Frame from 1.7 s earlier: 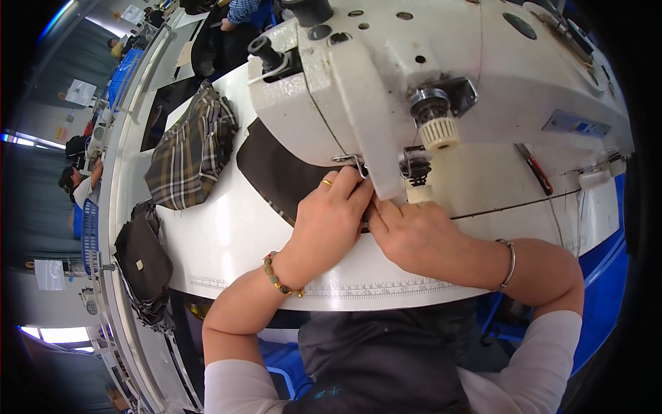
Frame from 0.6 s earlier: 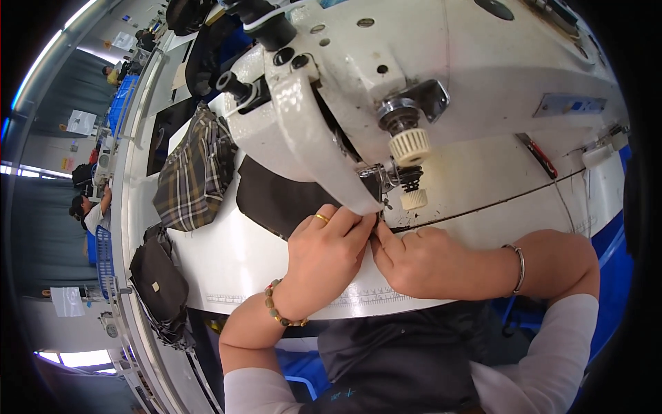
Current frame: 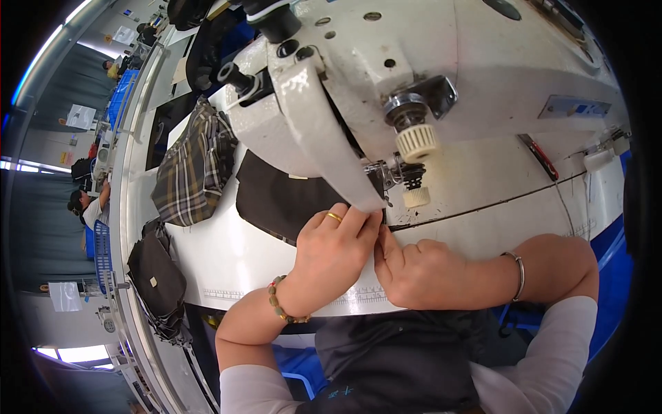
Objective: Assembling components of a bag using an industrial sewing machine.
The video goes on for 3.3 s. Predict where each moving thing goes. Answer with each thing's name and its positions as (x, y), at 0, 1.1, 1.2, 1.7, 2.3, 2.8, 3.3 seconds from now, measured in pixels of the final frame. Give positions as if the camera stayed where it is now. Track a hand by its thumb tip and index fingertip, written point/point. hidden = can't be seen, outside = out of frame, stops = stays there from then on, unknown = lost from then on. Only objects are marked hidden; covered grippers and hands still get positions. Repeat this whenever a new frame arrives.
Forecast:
dark fabric bag panel with plaid backing: (302, 201) (296, 187) (296, 187) (331, 258) (357, 290) (358, 291) (364, 282)
left hand: (365, 236)/(376, 211) (372, 210)/(374, 186) (371, 208)/(373, 186) (342, 246)/(311, 234) (359, 231)/(354, 216) (359, 239)/(346, 220) (363, 243)/(362, 228)
right hand: (401, 265)/(391, 240) (397, 230)/(394, 219) (397, 229)/(394, 218) (376, 241)/(395, 216) (385, 240)/(388, 225) (379, 243)/(375, 232) (380, 238)/(392, 234)

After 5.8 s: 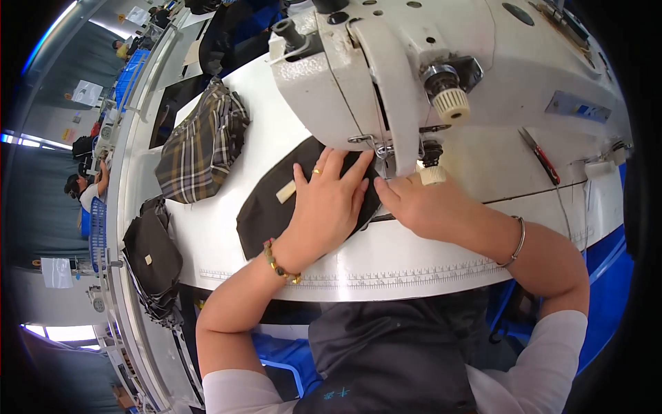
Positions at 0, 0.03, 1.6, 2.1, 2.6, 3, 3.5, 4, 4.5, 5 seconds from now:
dark fabric bag panel with plaid backing: (305, 199) (305, 194) (308, 160) (302, 172) (336, 224) (343, 225) (340, 223) (344, 218) (337, 176) (338, 165)
left hand: (362, 190)/(366, 160) (363, 183)/(366, 157) (368, 199)/(379, 185) (370, 190)/(381, 171) (390, 249)/(386, 193) (361, 299)/(373, 282) (363, 302)/(361, 297) (379, 265)/(398, 239) (368, 215)/(391, 190) (357, 228)/(384, 208)
right hand: (398, 200)/(381, 183) (399, 196)/(381, 178) (413, 196)/(396, 183) (417, 183)/(419, 184) (421, 189)/(423, 187) (413, 188)/(398, 173) (388, 290)/(397, 285) (404, 288)/(406, 274) (397, 238)/(399, 218) (412, 223)/(407, 210)

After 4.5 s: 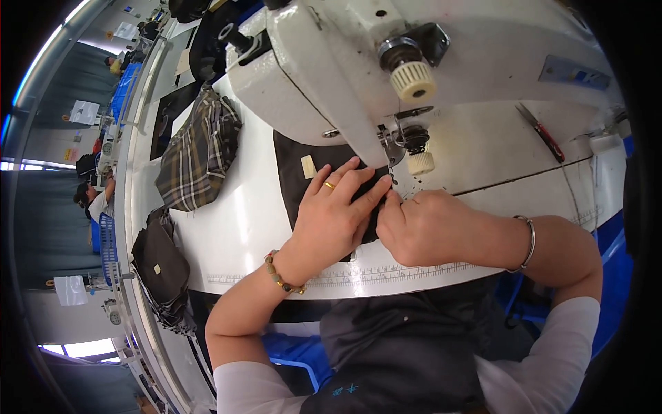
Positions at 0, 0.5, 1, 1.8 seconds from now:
dark fabric bag panel with plaid backing: (331, 171) (331, 159) (309, 146) (300, 170)
left hand: (366, 208)/(387, 181) (356, 222)/(382, 200) (350, 187)/(377, 165) (363, 192)/(376, 159)
right hand: (398, 230)/(398, 209) (411, 214)/(406, 200) (412, 178)/(416, 178) (424, 173)/(429, 173)

